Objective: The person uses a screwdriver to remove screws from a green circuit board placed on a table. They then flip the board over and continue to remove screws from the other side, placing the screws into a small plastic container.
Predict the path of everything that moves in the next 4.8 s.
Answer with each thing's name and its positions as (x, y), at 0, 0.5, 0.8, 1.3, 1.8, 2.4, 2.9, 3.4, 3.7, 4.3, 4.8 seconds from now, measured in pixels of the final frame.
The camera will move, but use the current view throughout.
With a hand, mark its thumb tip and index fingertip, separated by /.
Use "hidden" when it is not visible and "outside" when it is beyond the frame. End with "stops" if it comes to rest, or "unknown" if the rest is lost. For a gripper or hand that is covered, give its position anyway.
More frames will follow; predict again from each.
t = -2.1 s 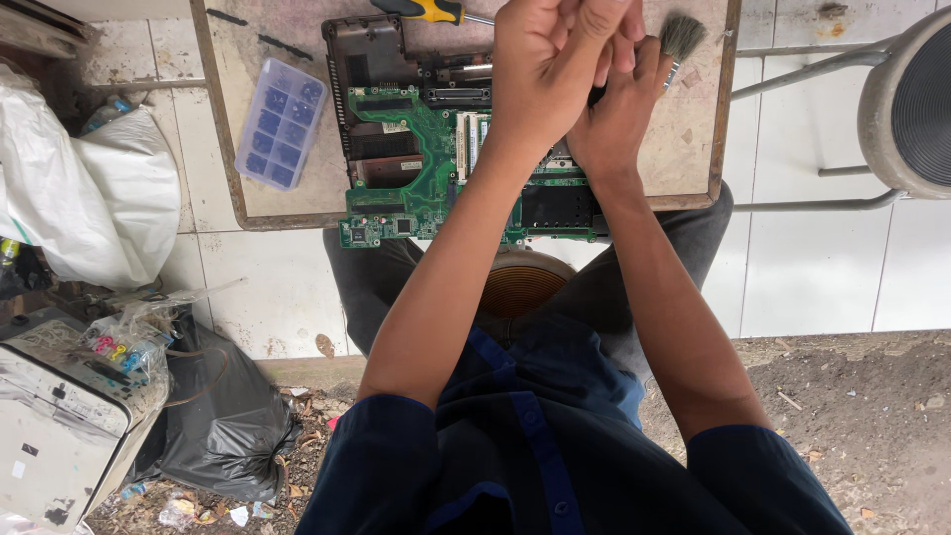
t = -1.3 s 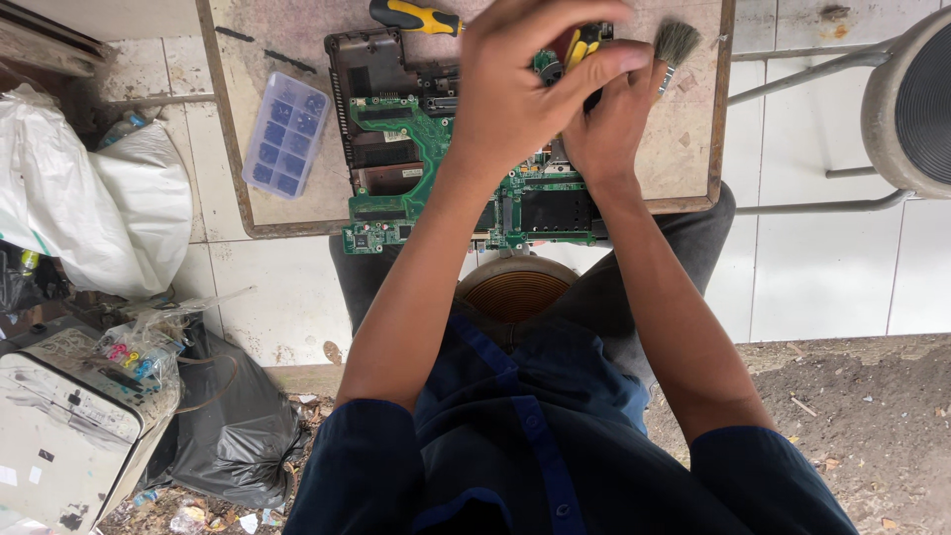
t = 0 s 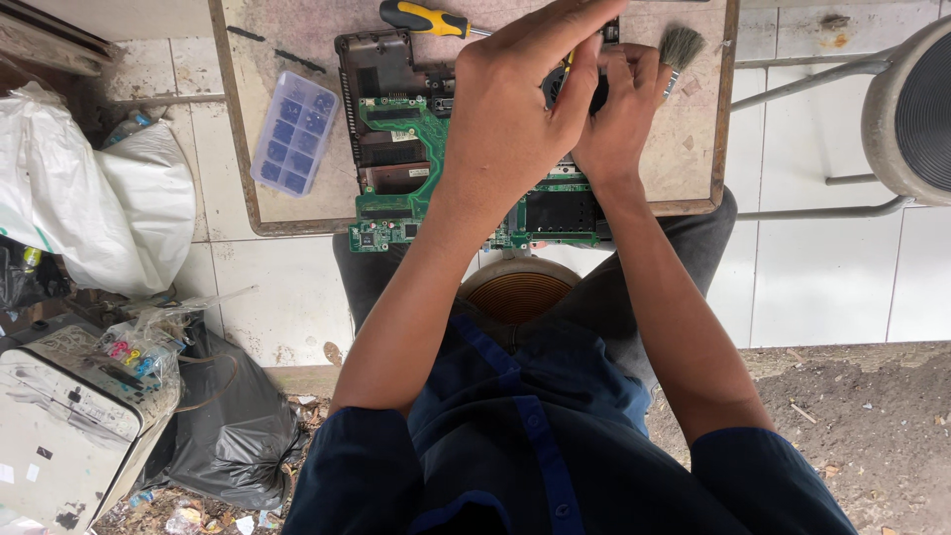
slim yellow screwdriver with black stripes: (566, 62) (566, 45) (563, 71) (580, 63) (569, 63) (566, 61) (559, 60) (552, 59) (555, 54) (561, 45) (589, 50)
left hand: (599, 40)/outside (576, 45)/outside (614, 48)/(613, 18) (604, 66)/(613, 6) (606, 67)/(594, 8) (586, 73)/(592, 61) (582, 36)/(572, 61) (556, 27)/(573, 13) (537, 35)/(552, 57) outside/(612, 16) outside/(638, 16)

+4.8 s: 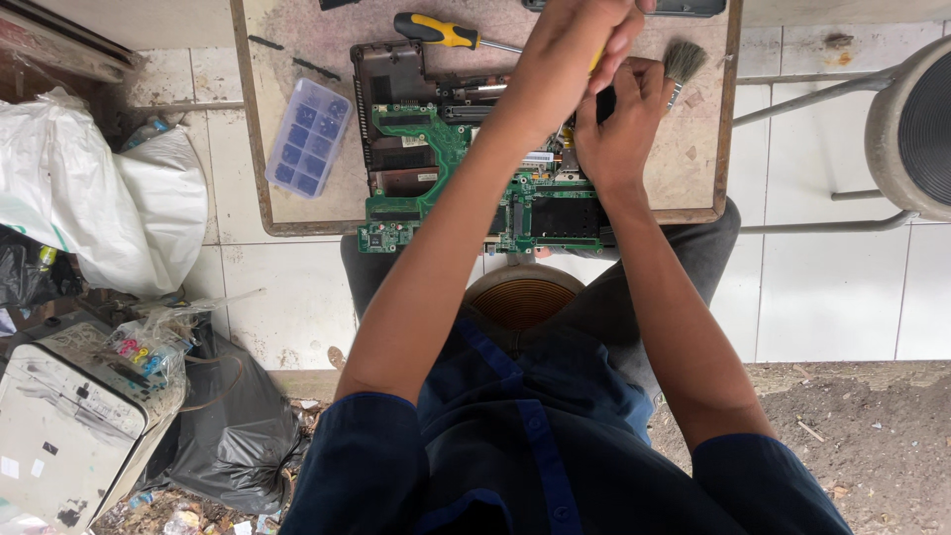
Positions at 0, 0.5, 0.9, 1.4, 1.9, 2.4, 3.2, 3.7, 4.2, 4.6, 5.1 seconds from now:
slim yellow screwdriver with black stripes: (594, 62) hidden hidden hidden (637, 86) (622, 39) (610, 55) (567, 62) (571, 60) (626, 92) (621, 90)
left hand: outside/(641, 31) (686, 122)/(666, 157) (547, 87)/(524, 126) (502, 174)/(506, 192) (561, 189)/(539, 112) (561, 187)/(533, 106) (564, 186)/(526, 96) (568, 186)/(526, 93) (562, 186)/(523, 97) (483, 201)/(429, 142) (491, 252)/(502, 212)
right hand: (586, 78)/(599, 70) (620, 91)/(590, 78) (596, 84)/(591, 74) (572, 224)/(567, 209) (619, 126)/(629, 104) (610, 80)/(610, 73) (617, 102)/(614, 81) (589, 157)/(589, 61) (581, 157)/(593, 69) (605, 144)/(628, 116) (600, 133)/(618, 127)

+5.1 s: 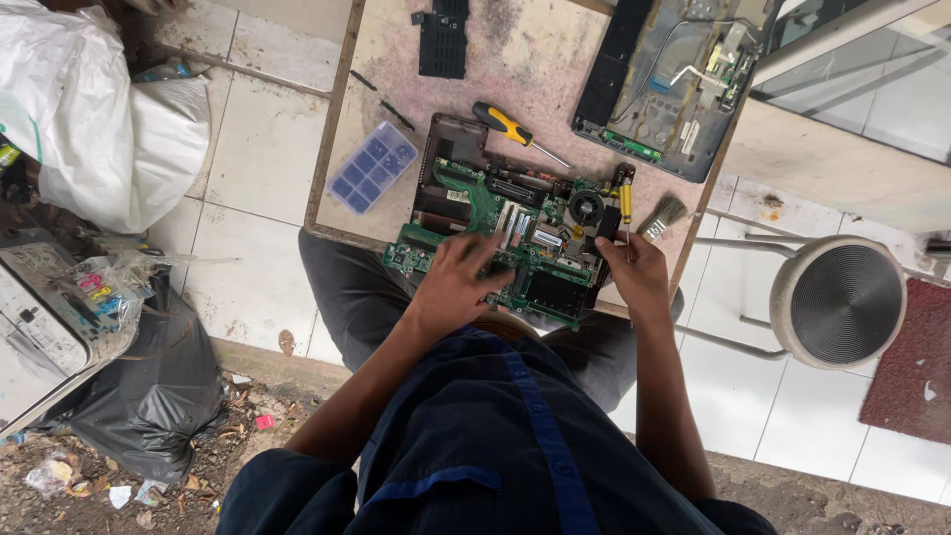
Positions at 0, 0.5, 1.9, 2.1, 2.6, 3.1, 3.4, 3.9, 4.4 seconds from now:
slim yellow screwdriver with black stripes: (626, 211) (661, 190) (630, 189) (630, 179) (629, 173) (619, 176) (609, 176) (596, 181) (595, 174)
green circuit board: (502, 241) (531, 223) (534, 228) (535, 227) (513, 221) (510, 218) stops
left hand: (493, 299)/(514, 273) (541, 234)/(555, 235) (495, 289)/(498, 297) (493, 293)/(503, 293) (473, 283)/(484, 281) (478, 284)/(484, 286) (486, 288)/(482, 292) (518, 308)/(543, 224) (543, 289)/(569, 195)
right hand: (602, 238)/(615, 234) (661, 219)/(639, 227) (625, 218)/(602, 236) (626, 210)/(606, 228) (610, 198)/(614, 199) (614, 207)/(625, 194) (601, 205)/(615, 194) (600, 208)/(611, 197) (601, 199)/(610, 189)

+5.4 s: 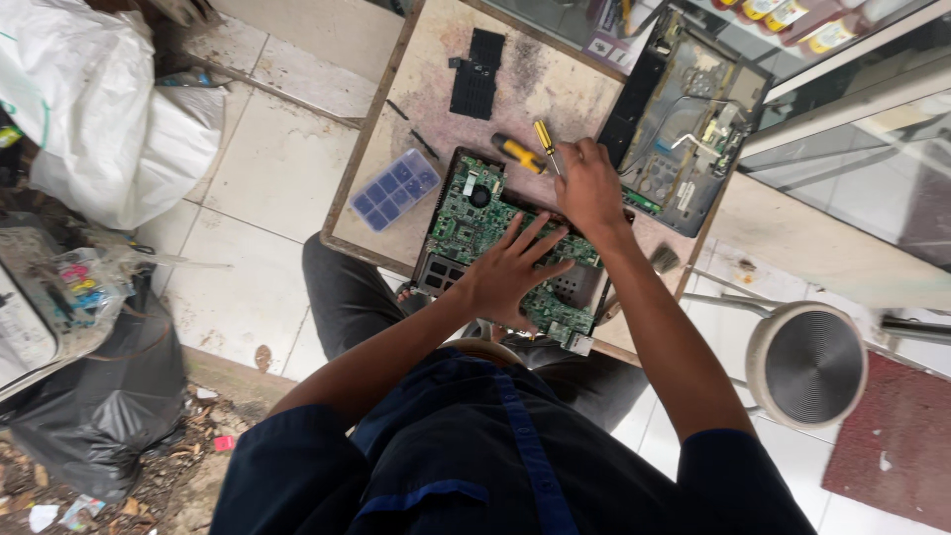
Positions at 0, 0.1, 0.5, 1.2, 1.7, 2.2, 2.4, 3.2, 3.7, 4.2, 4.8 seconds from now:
left hand: (536, 336)/(576, 260) (526, 342)/(573, 270) (513, 341)/(560, 290) (520, 339)/(559, 283) (528, 314)/(547, 276) (530, 295)/(539, 239) (525, 272)/(531, 224) (520, 250)/(519, 205) (522, 258)/(537, 235) (542, 276)/(554, 253) (578, 269)/(589, 248)
right hand: (557, 178)/(557, 151) (554, 182)/(552, 158) (523, 197)/(520, 194) (527, 199)/(523, 200) (527, 198)/(527, 206) (532, 203)/(528, 198) (531, 210)/(531, 199) (563, 228)/(568, 218) (585, 232)/(593, 220) (603, 245)/(631, 245) (612, 240)/(615, 231)

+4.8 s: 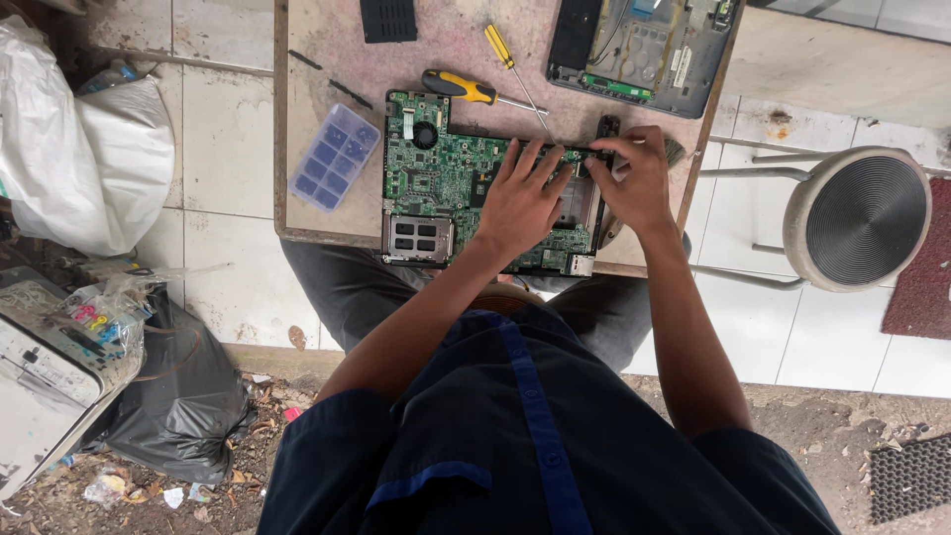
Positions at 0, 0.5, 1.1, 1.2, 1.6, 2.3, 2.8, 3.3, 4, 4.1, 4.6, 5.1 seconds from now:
slim yellow screwdriver with black stripes: (510, 65) (502, 62) (486, 54) (510, 12) (509, 42) (584, 98) (674, 115) (628, 164) (634, 177) (634, 179) (642, 180) (653, 212)
left hand: (561, 195)/(569, 168) (550, 178)/(561, 171) (553, 174)/(560, 169) (552, 176)/(559, 171) (551, 185)/(559, 171) (551, 192)/(571, 173) (512, 215)/(517, 194) (520, 278)/(523, 268) (530, 271)/(528, 273) (534, 270)/(529, 271) (539, 273)/(531, 252) (359, 175)/(309, 119)
right hand: (594, 152)/(595, 140) (526, 107)/(530, 111) (538, 103)/(531, 120) (542, 63)/(530, 81) (563, 96)/(566, 97) (596, 167)/(618, 167) (664, 134)/(651, 124) (623, 205)/(620, 202) (636, 211)/(619, 215) (634, 213)/(619, 216) (610, 212)/(612, 213) (634, 205)/(617, 223)

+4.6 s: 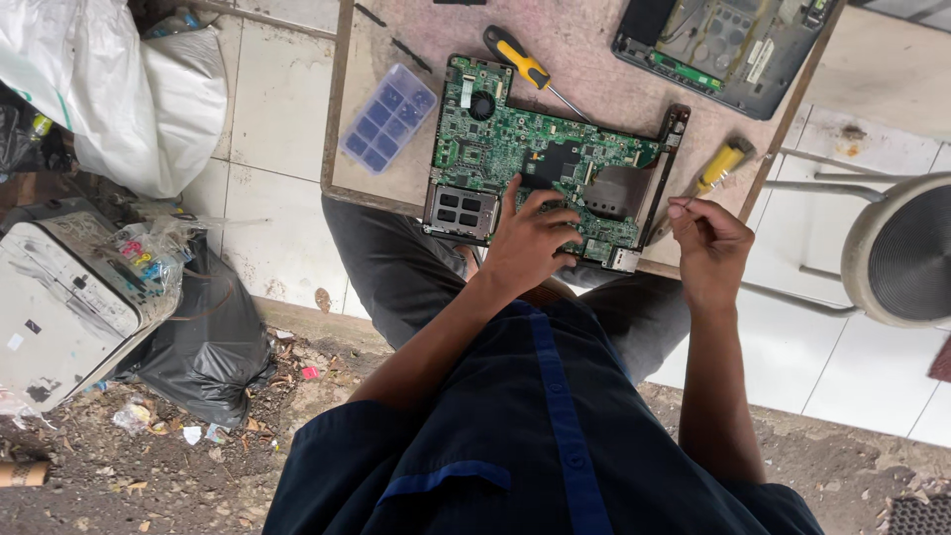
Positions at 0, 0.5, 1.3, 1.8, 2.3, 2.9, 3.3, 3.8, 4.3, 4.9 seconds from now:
slim yellow screwdriver with black stripes: (713, 174) (728, 207) (687, 237) (687, 230) (671, 180) (646, 147) (618, 156) (592, 136) (537, 118) (495, 132)
translucent blue plastic compartment box: (388, 119) (388, 117) (402, 122) (403, 121) (396, 98) (590, 193) (586, 201) (565, 199) (513, 185) (460, 152)
left hand: (582, 261)/(576, 238) (412, 138)/(370, 74) (429, 116)/(418, 72) (436, 114)/(418, 71) (429, 110)/(378, 34) (558, 160)/(617, 171) (561, 180)/(584, 153) (535, 187)/(569, 163) (479, 164)/(518, 144) (423, 140)/(471, 119)
right hand: (669, 206)/(671, 207) (700, 199)/(677, 218) (647, 214)/(638, 221) (645, 209)/(638, 216) (630, 165)/(622, 141) (611, 154)/(615, 136) (568, 193)/(613, 142) (535, 190)/(575, 137) (513, 162)/(531, 124) (463, 157)/(478, 148)

